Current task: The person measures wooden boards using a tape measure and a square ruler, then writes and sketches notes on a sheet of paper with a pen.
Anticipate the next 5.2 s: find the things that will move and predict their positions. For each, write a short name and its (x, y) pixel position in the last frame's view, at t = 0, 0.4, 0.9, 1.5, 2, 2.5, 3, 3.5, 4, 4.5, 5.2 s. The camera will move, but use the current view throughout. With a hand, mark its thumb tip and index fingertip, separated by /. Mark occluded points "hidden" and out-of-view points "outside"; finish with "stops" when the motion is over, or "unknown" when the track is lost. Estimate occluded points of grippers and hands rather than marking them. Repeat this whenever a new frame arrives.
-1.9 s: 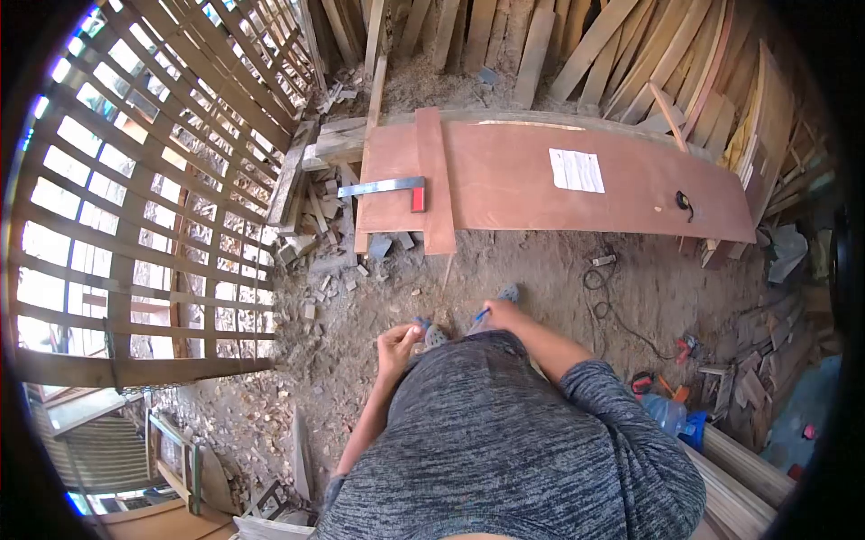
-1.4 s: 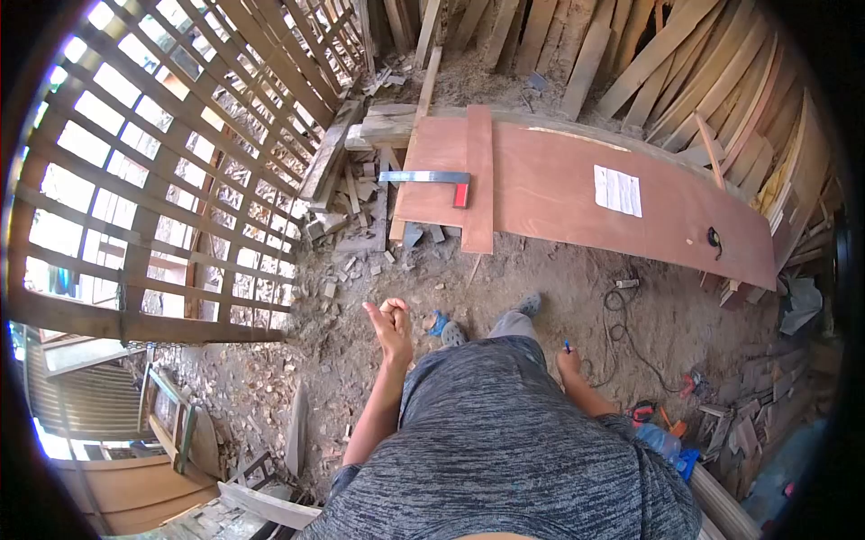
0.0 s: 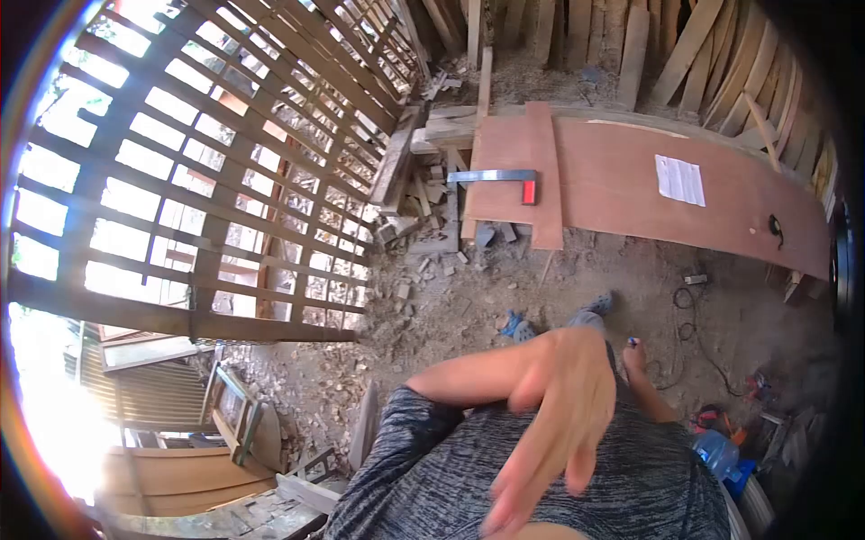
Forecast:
blue pen: (631, 343) (636, 345) (632, 347) (635, 338) (634, 347) (631, 341) (631, 345) (630, 341) (626, 347) (665, 332) (748, 210)
left hand: (534, 490)/(637, 486) (612, 452)/(674, 424) (589, 384)/(609, 364) (573, 333)/(575, 320) (534, 327)/(528, 308) (544, 331)/(535, 312) unknown
right hand: (625, 342)/(628, 340) (631, 343)/(633, 341) (629, 347)/(631, 345) (631, 337)/(633, 335) (630, 345)/(631, 345) (628, 339)/(630, 340) (627, 343)/(629, 342) (625, 344)/(628, 341) (624, 349)/(626, 345) (653, 331)/(649, 342) (743, 221)/(742, 230)

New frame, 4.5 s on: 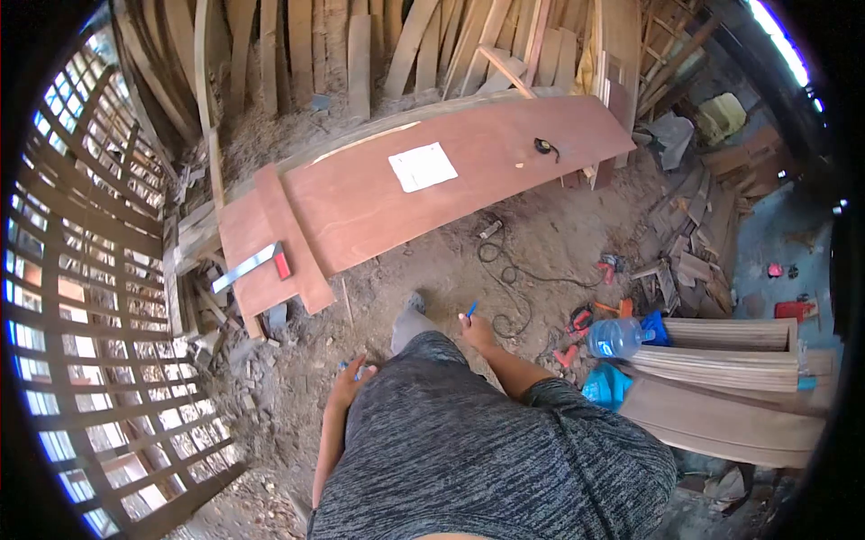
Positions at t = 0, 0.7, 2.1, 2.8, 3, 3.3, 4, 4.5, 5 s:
blue pen: (470, 312) (497, 163) (487, 132) (452, 150) (450, 152) (452, 153) (442, 159) stops
black and yellow tape measure: (542, 146) (542, 146) (480, 145) (465, 167) (462, 171) (429, 183) (338, 219) (272, 251) hidden
steel try square with red handle: (258, 261) (258, 261) (258, 261) (258, 261) (258, 261) (258, 261) (250, 264) (259, 262) (317, 199)
left hand: (372, 369)/(362, 356) (389, 327)/(378, 325) (407, 327)/(398, 333) (425, 352)/(418, 356) (420, 358)/(413, 362) (380, 355)/(367, 362) (323, 286)/(284, 289) stops
right hand: (461, 315)/(466, 324) (503, 165)/(507, 172) (480, 138)/(474, 128) (459, 153)/(461, 153) (456, 157)/(461, 156) (458, 165)/(464, 162) (267, 273)/(259, 242) (269, 254)/(270, 243) (324, 222)/(326, 215)

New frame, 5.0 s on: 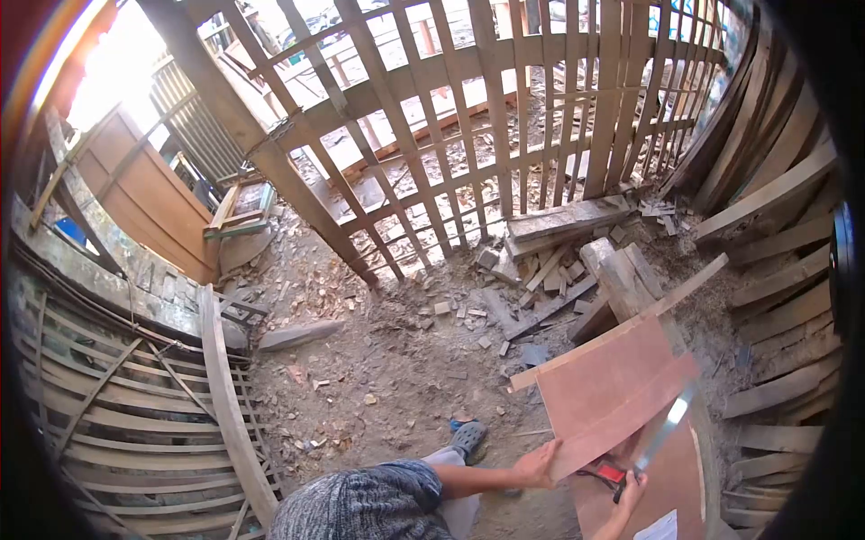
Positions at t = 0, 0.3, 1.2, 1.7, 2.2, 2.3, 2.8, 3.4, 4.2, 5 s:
steel try square with red handle: (653, 445) (645, 488) (637, 483) (637, 482) (636, 473) stops
narrow reddish plywood strip: (629, 413) (616, 398) (604, 328) (608, 327) (615, 332) (614, 332) (611, 333) (604, 337) (596, 337) (591, 333)
left hand: (553, 482)/(559, 435) (546, 453)/(557, 417) (553, 365)/(562, 355) (551, 369)/(565, 354) (557, 369)/(568, 352) (555, 369)/(567, 353) (552, 368)/(563, 356) (545, 374)/(560, 357) (537, 382)/(559, 356) (532, 379)/(551, 354)
right hand: (627, 467)/(634, 465) (625, 507)/(630, 511) (619, 508)/(627, 511) (621, 508)/(626, 511) (628, 504)/(630, 509) (628, 504)/(630, 510) (628, 506)/(629, 510) (630, 516)/(634, 525) (638, 523)/(631, 515) (613, 503)/(615, 518)

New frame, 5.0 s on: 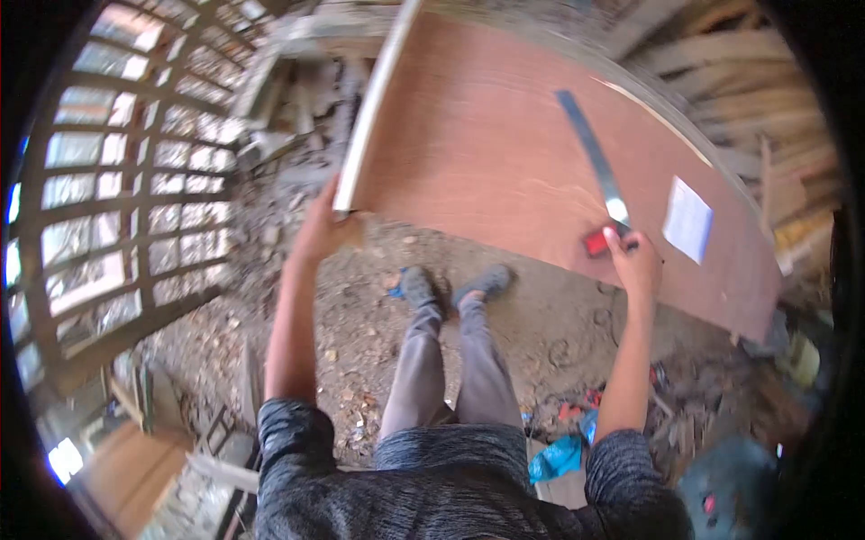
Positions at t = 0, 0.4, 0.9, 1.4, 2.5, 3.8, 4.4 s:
black and yellow tape measure: (630, 244) (616, 233) (622, 235) (559, 260) (376, 245) (407, 249) (480, 276)
narrow reddish plywood strip: (374, 100) (373, 106) (370, 113) (368, 106) (364, 107) (367, 107) (360, 112)
left hand: (359, 217)/(345, 171) (363, 216)/(352, 181) (363, 216)/(351, 181) (363, 222)/(343, 194) (359, 240)/(363, 228) (350, 234)/(349, 232) (344, 222)/(334, 199)
right hand: (610, 235)/(631, 246) (594, 224)/(616, 239) (601, 220)/(620, 235) (544, 266)/(558, 232) (372, 266)/(363, 212) (405, 267)/(394, 218) (486, 284)/(482, 253)

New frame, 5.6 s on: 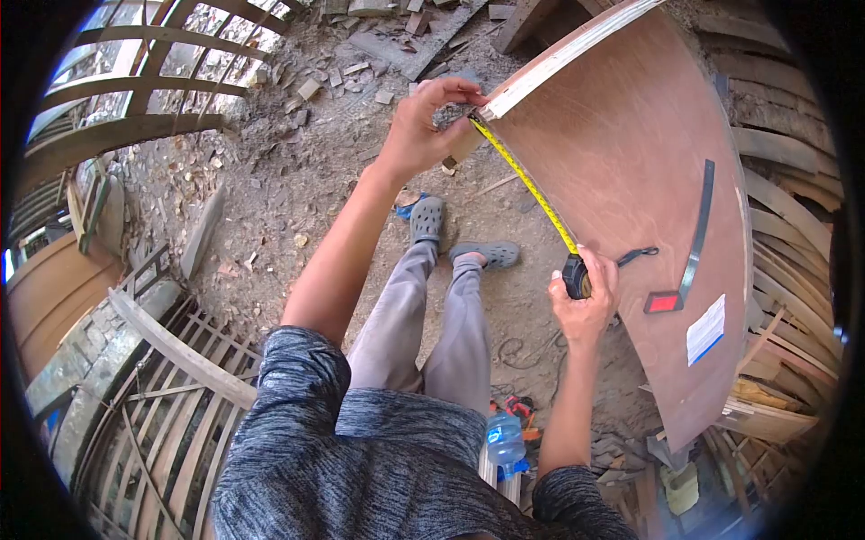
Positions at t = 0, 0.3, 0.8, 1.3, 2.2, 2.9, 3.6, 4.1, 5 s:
black and yellow tape measure: (577, 275) (575, 274) (574, 274) (590, 299) (642, 388) (642, 372) stops
narrow reddish plywood strip: (564, 49) (562, 50) (555, 55) (523, 54) (567, 18) (566, 21) (556, 21) stops
left hand: (467, 122)/(473, 87) (475, 126)/(480, 88) (479, 123)/(481, 98) (455, 123)/(458, 107) (443, 102)/(437, 77) (449, 102)/(439, 73) (445, 100)/(437, 70) stops
right hand: (560, 277)/(583, 248) (559, 276)/(581, 247) (559, 272)/(584, 247) (576, 299)/(600, 276) (638, 380)/(648, 377) (642, 363)/(648, 362) stops

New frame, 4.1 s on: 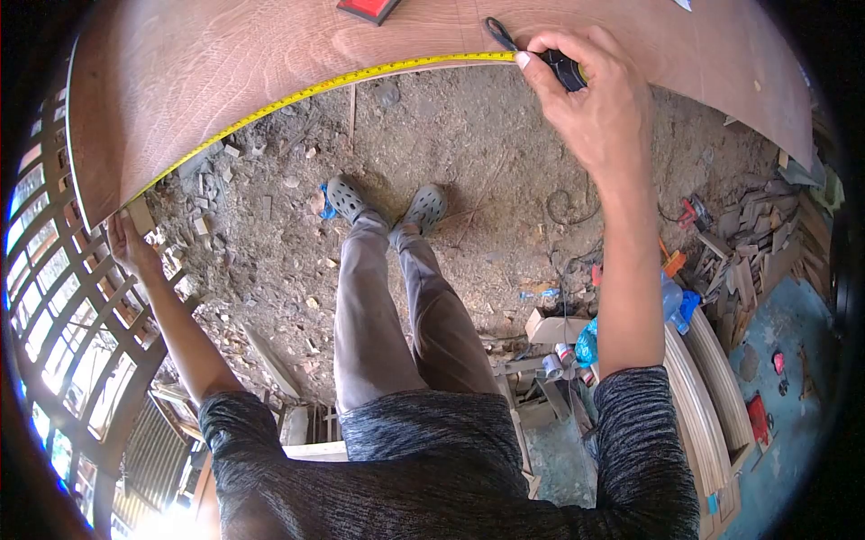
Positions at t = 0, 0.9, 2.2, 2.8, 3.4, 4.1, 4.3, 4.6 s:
black and yellow tape measure: (564, 70) (564, 68) (563, 69) (540, 62) (384, 138) (397, 129) (614, 32) (745, 49)
narrow reddish plywood strip: (89, 124) (88, 128) (88, 121) (84, 110) (99, 80) (102, 75) (108, 76) (104, 85)
left hand: (123, 214)/(115, 210) (123, 215)/(115, 212) (125, 215)/(116, 211) (124, 216)/(121, 208) (103, 235)/(127, 206) (94, 231)/(117, 203) (104, 231)/(116, 206) (104, 230)/(105, 217)
right hand: (522, 59)/(538, 43) (524, 60)/(537, 45) (530, 61)/(539, 48) (520, 66)/(515, 41) (362, 140)/(363, 123) (343, 150)/(393, 46) (553, 17)/outside (723, 27)/(742, 25)

